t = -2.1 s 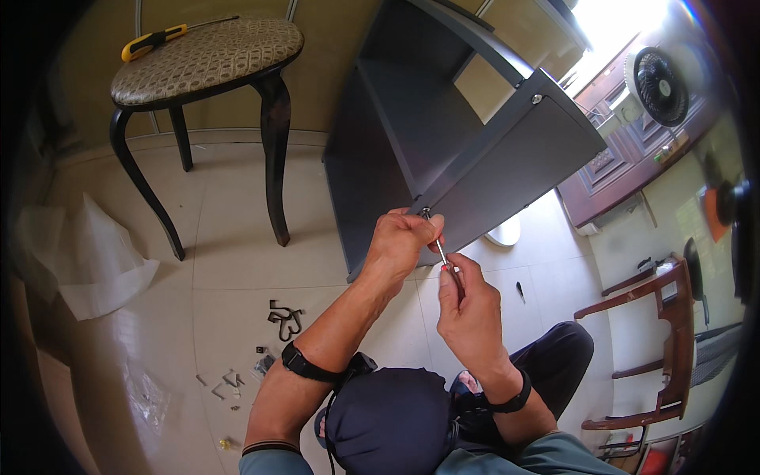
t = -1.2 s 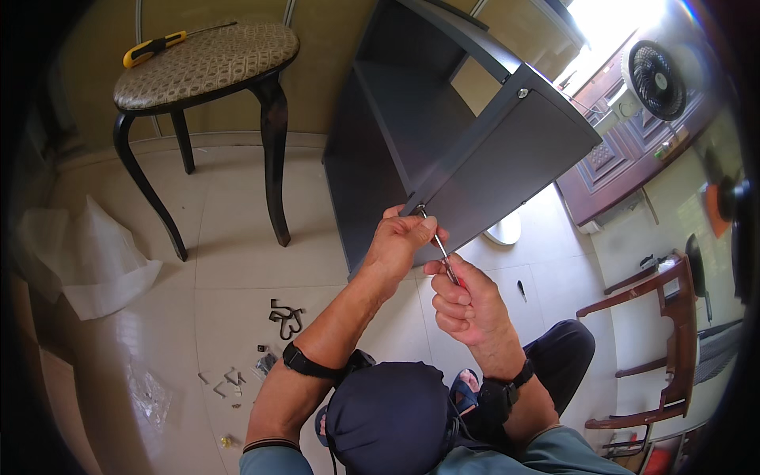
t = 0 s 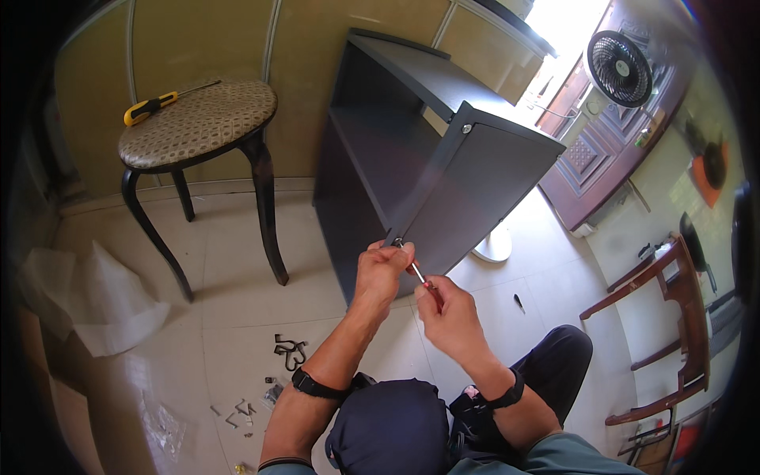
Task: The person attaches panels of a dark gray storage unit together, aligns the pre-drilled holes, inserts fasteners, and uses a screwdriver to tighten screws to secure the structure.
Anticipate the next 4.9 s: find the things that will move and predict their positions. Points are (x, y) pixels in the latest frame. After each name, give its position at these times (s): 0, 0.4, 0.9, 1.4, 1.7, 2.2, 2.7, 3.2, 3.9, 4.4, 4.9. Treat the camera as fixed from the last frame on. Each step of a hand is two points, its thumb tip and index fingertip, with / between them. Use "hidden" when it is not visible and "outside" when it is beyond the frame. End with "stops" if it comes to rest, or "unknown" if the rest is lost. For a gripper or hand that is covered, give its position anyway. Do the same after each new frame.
red-handled screwdriver: (426, 284) (424, 285) (434, 283) (432, 282) (428, 282) (429, 282) (427, 287) (526, 316) (518, 376) (532, 372) (530, 372)
left hand: (409, 243)/(412, 267) (411, 244)/(413, 268) (407, 243)/(395, 264) (409, 250)/(402, 241) (401, 253)/(403, 243) (401, 252)/(401, 244) (407, 254)/(405, 244) (350, 311)/(347, 294) (348, 437)/(349, 445) (350, 445)/(352, 456) (406, 454)/(410, 459)
right hand: (416, 295)/(416, 295) (419, 293)/(419, 270) (429, 290)/(431, 276) (428, 291)/(430, 270) (423, 295)/(425, 265) (430, 286)/(414, 270) (428, 290)/(409, 295) (530, 326)/(517, 311) (535, 367)/(523, 361) (543, 361)/(523, 364) (533, 364)/(522, 367)

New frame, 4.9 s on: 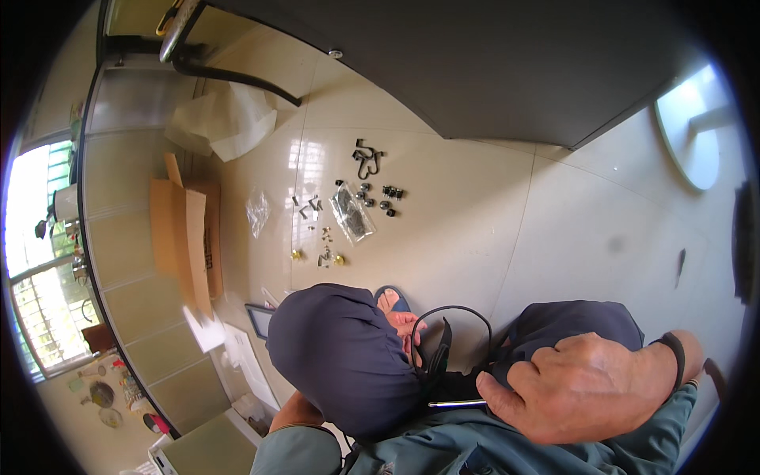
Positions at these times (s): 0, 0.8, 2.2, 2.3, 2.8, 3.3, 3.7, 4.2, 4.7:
red-handled screwdriver: (489, 403) (510, 305) (546, 234) (553, 256) (551, 273) (539, 274) stops
round black knob: (385, 204) (385, 204) (385, 204) (385, 204) (385, 204) (385, 204) (390, 198) (385, 195) (360, 195)
left hand: (419, 320)/(423, 327) (414, 315)/(414, 317) (438, 331)/(441, 333) (436, 328)/(440, 330) (423, 313)/(427, 315) (382, 213)/(376, 206) (392, 202)/(387, 198) (379, 197)/(386, 197) (360, 196)/(364, 199)
right hand: (523, 398)/(498, 382) (501, 342)/(469, 315) (545, 254)/(545, 242) (555, 265)/(557, 255) (552, 282)/(556, 274) (538, 301)/(541, 291) (537, 301)/(535, 299) (537, 304)/(538, 296) (535, 307)/(538, 294)

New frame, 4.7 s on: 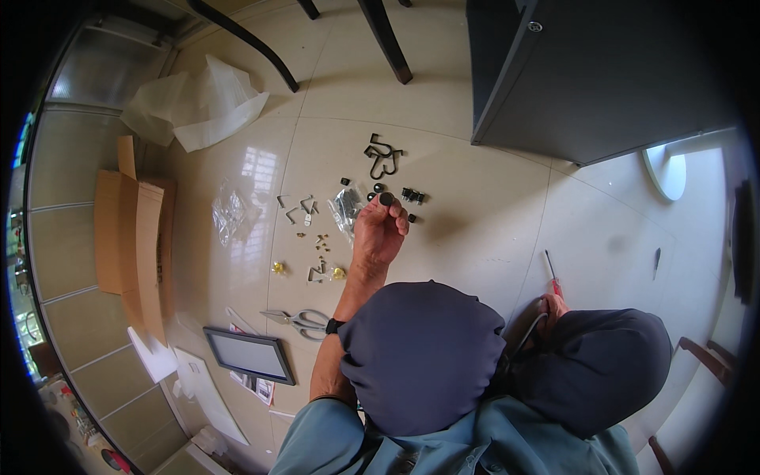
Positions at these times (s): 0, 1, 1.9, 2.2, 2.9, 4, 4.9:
round black knob: (386, 198) (394, 215) hidden hidden hidden (392, 212) (392, 212)
round black knob: (419, 198) (419, 198) (419, 198) (421, 195) hidden (489, 242) (491, 246)
left hand: (384, 200)/(387, 203) (390, 214)/(387, 212) (397, 200)/(393, 201) (422, 199)/(420, 188) (425, 198)/(419, 191) (484, 239)/(497, 215) (489, 226)/(500, 239)
right hand: (542, 311)/(545, 298) (537, 315)/(542, 301) (543, 306)/(543, 303) (543, 313)/(545, 301) (538, 308)/(538, 302) (497, 247)/(488, 236) (501, 253)/(501, 251)

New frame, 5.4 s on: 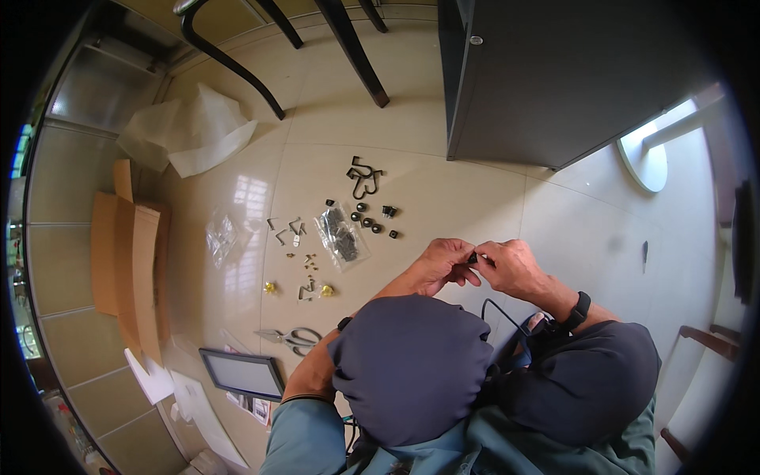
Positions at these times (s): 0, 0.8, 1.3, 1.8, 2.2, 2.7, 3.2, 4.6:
red-handled screwdriver: (541, 285) (541, 285) (541, 285) (541, 285) (541, 285) (541, 285) (536, 274) (553, 254)
round black knob: (473, 258) (452, 256) (430, 235) (438, 239) stops
long silver screw: hidden (483, 251) (489, 233) (572, 213) (611, 220) (564, 225) (530, 207) (547, 206)
left hand: (472, 246)/(478, 257) (455, 249)/(457, 250) (439, 227)/(437, 226) (477, 71)/(461, 88) (640, 182)/(623, 187) (569, 227)/(562, 227) (534, 210)/(528, 211) (547, 205)/(549, 214)
right hand: (482, 260)/(485, 259) (492, 253)/(495, 252) (500, 242)/(500, 243) (578, 223)/(575, 224) (610, 233)/(612, 232) (572, 262)/(579, 254) (536, 286)/(540, 288) (552, 269)/(547, 272)

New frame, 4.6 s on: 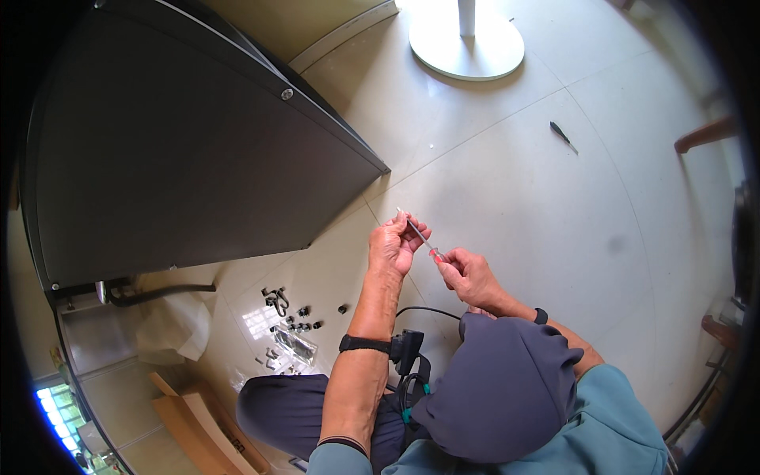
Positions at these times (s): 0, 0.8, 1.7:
red-handled screwdriver: (433, 252) (414, 219) (411, 214)
long silver screw: (401, 213) (387, 182) (385, 181)
left hand: (401, 212)/(409, 217) (389, 185)/(392, 187) (384, 181)/(386, 182)
right hand: (441, 267)/(445, 268) (420, 227)/(422, 236) (418, 224)/(417, 226)

